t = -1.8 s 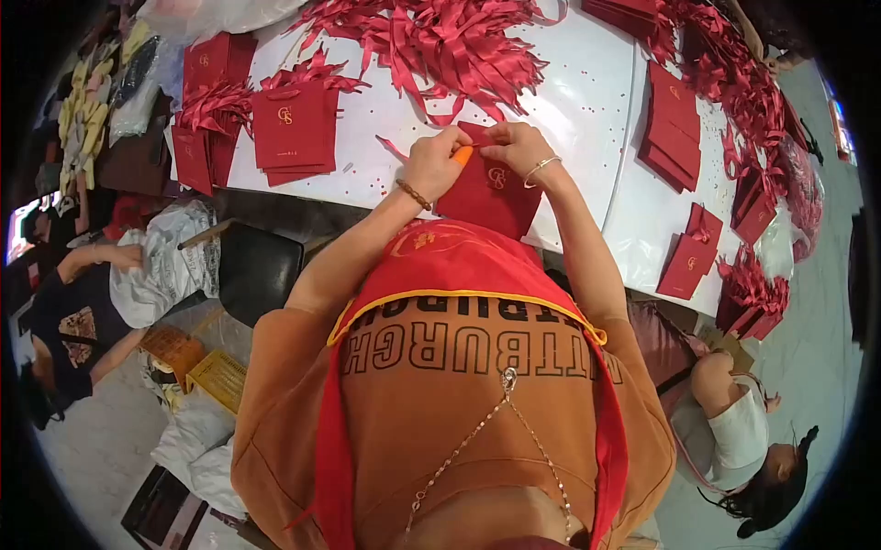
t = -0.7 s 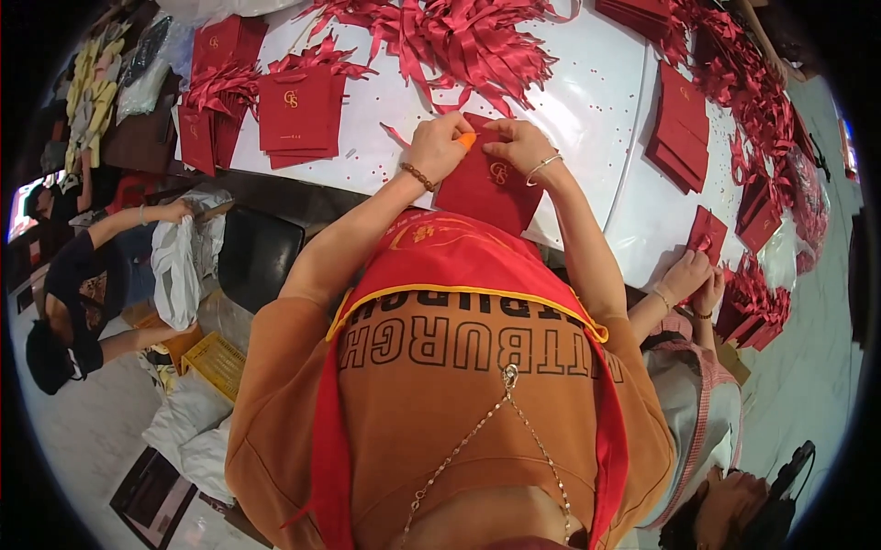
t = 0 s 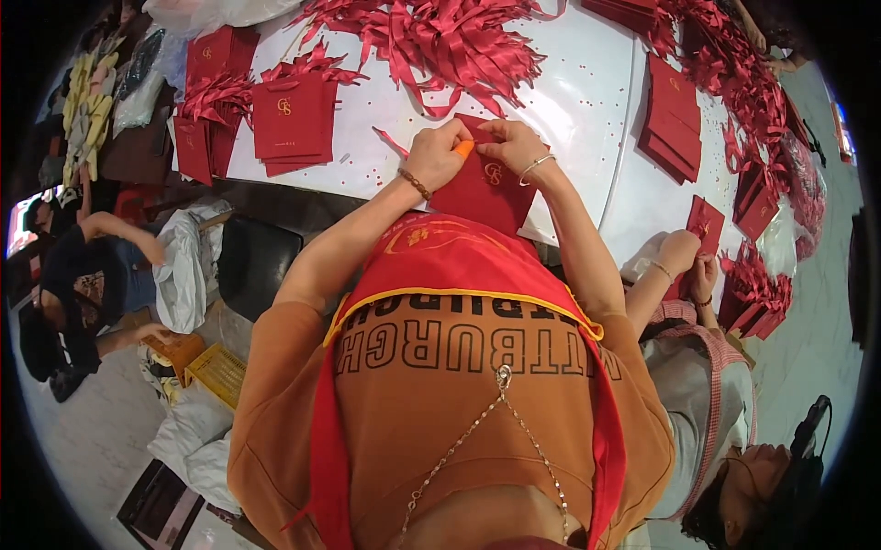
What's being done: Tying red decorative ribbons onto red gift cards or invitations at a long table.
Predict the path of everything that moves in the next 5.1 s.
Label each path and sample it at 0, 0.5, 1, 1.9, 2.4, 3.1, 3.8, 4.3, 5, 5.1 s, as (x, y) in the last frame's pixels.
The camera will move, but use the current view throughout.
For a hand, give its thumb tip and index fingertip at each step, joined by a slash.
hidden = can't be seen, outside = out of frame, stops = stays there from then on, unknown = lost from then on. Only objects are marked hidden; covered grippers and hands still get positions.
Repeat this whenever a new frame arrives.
left hand: (467, 142)/(464, 142) (466, 141)/(464, 140) (462, 143)/(460, 139) (466, 139)/(465, 140) (463, 146)/(463, 140) (474, 135)/(472, 130) stops

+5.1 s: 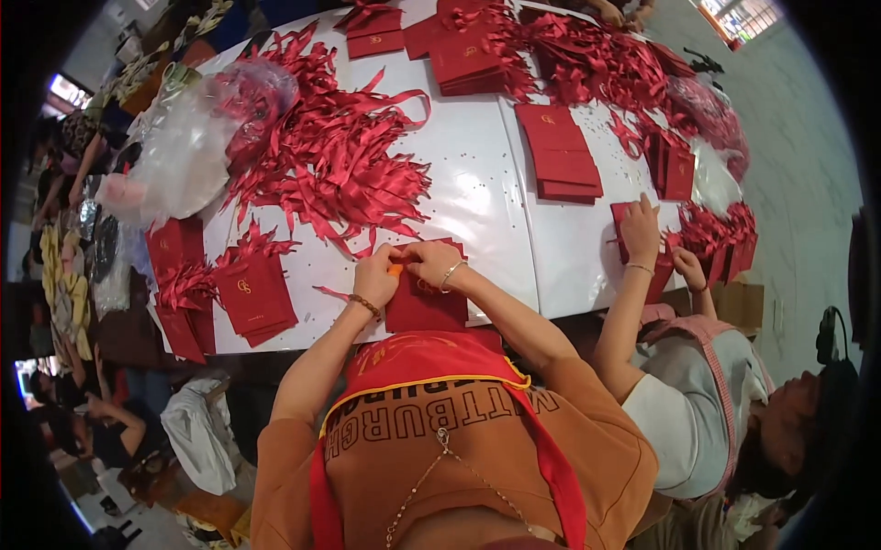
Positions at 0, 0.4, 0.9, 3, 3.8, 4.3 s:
red satin ribbon: (335, 293) (335, 293) (338, 290) (334, 292) (370, 313) (370, 321)

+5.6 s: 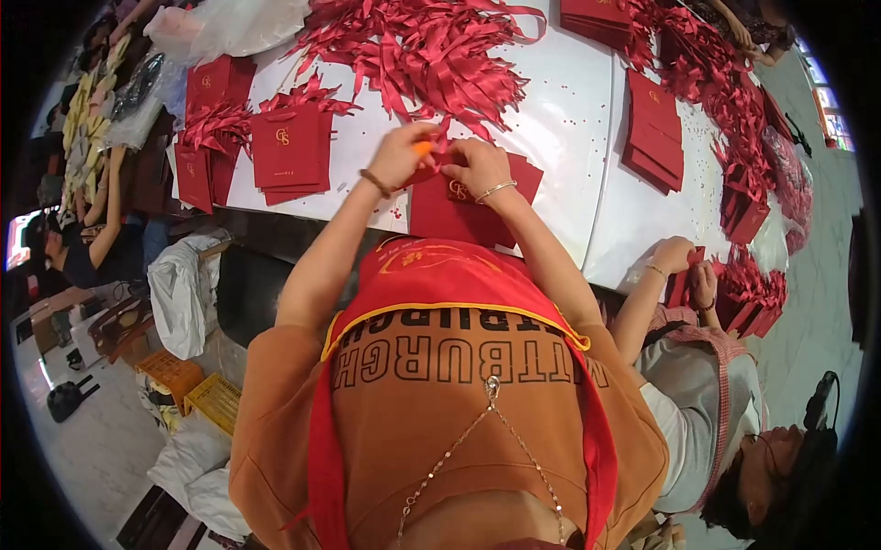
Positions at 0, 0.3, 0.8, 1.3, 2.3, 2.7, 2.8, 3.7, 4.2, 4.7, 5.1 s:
red satin ribbon: (434, 154) (436, 128) (444, 133) (448, 145) (447, 144) (448, 146) (448, 146) (447, 200) (469, 199) (459, 204) (455, 203)
left hand: (426, 146)/(435, 132) (436, 149)/(455, 136) (459, 160)/(467, 151) (469, 177)/(476, 166) (476, 176)/(482, 163) (476, 182)/(480, 172) (478, 181)/(480, 171) (472, 171)/(467, 177) (479, 147)/(473, 151) (456, 145)/(446, 147) (471, 149)/(464, 147)
right hand: (444, 169)/(453, 153) (476, 186)/(483, 166) (481, 183)/(483, 160) (486, 190)/(494, 172) (485, 188)/(494, 174) (490, 192)/(495, 179) (489, 192)/(493, 179) (480, 190)/(484, 178) (481, 194)/(486, 184) (482, 195)/(486, 185) (476, 194)/(479, 181)

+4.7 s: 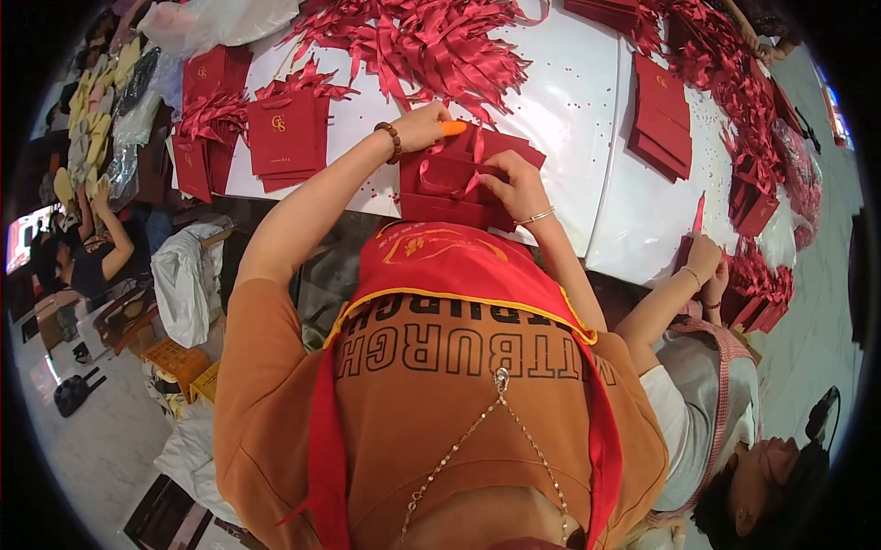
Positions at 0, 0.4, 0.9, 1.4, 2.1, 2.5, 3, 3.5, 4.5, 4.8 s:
red paper gift bag with gold logo: (452, 183) (448, 184) (445, 180) (487, 177) (479, 181) (477, 181) (481, 181) (482, 184) (481, 184) (480, 191)
red satin ribbon: (461, 187) (456, 186) (480, 156) (533, 124) (504, 119) stops
red satin ribbon: hidden hidden hidden (395, 88) (381, 108) (377, 112) (387, 111) (390, 113) stops
left hand: (457, 127)/(447, 129) (473, 131)/(465, 129) (433, 53)/(450, 45) (457, 131)/(460, 125) (390, 160)/(386, 154) (435, 130)/(433, 125) (451, 138)/(454, 133) (463, 145)/(464, 140) stops
right hand: (484, 178)/(488, 168) (478, 177)/(481, 163) (490, 177)/(498, 165) (550, 143)/(553, 133) (476, 173)/(486, 146) (476, 169)/(480, 141) (482, 156)/(484, 134) (478, 156)/(478, 133) (477, 160)/(477, 138) (475, 152)/(473, 145)

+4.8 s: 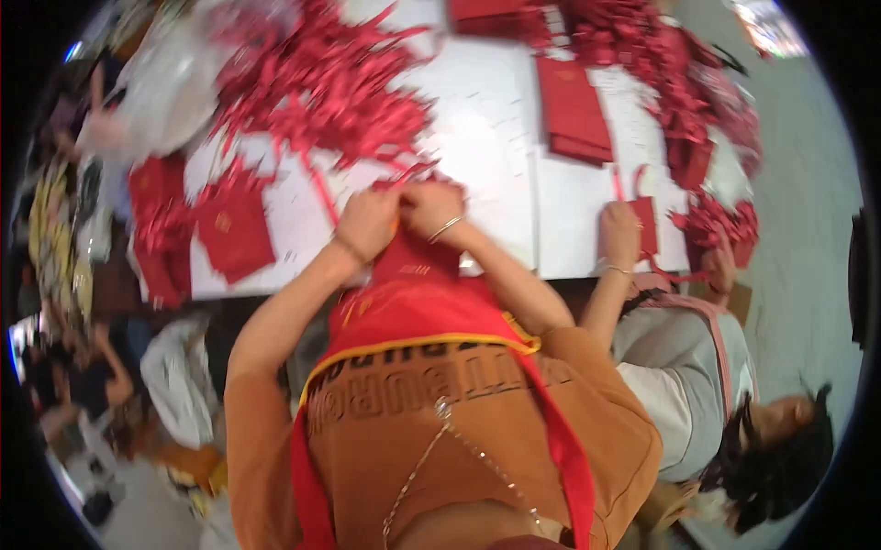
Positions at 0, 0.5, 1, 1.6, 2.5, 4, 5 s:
red satin ribbon: (321, 190) (321, 180) (319, 175) (321, 200) (320, 201) (321, 180) (391, 179)
left hand: (393, 210)/(392, 202) (381, 210)/(379, 210) (381, 198)/(381, 196) (390, 205)/(389, 200) (394, 204)/(396, 199) (388, 208)/(382, 192) (390, 147)/(394, 152)

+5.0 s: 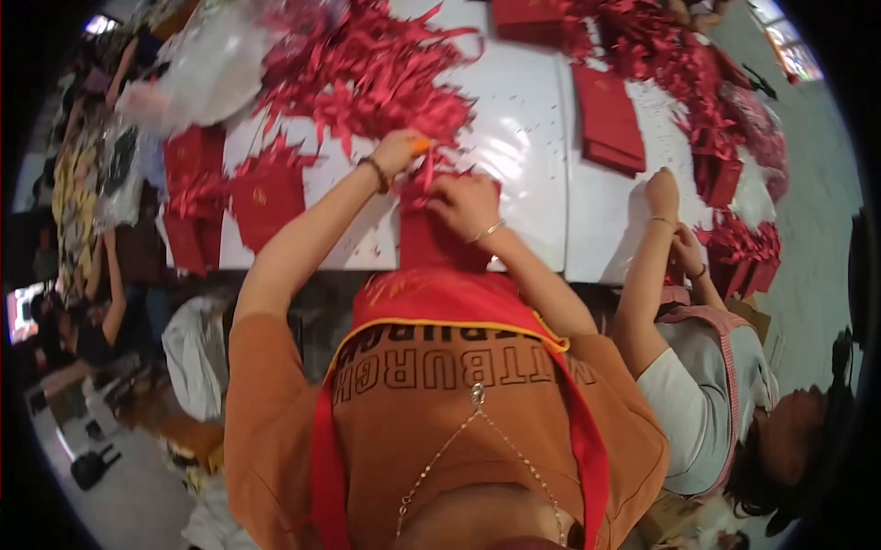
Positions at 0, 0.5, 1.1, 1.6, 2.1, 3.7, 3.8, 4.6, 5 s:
red paper gift bag with gold logo: (446, 230) (445, 227) (441, 232) (434, 231) (438, 229) (443, 232) (444, 232) (447, 238) (429, 238)
red satin ribbon: (427, 172) (405, 198) (356, 173) (364, 174) (414, 174) (389, 208) (390, 208) (394, 198) (400, 221)
left hand: (428, 142)/(431, 146) (379, 222)/(386, 191) (290, 156)/(285, 137) (291, 109)/(288, 83) (399, 180)/(405, 169) (447, 200)/(450, 193) (448, 199)/(450, 192) (441, 204)/(440, 193) (426, 197)/(419, 203)
right hand: (430, 203)/(435, 195) (439, 196)/(440, 184) (425, 201)/(425, 188) (408, 204)/(406, 191) (426, 205)/(430, 190) (463, 208)/(465, 197) (463, 208)/(465, 196) (448, 212)/(451, 199) (437, 212)/(438, 201)

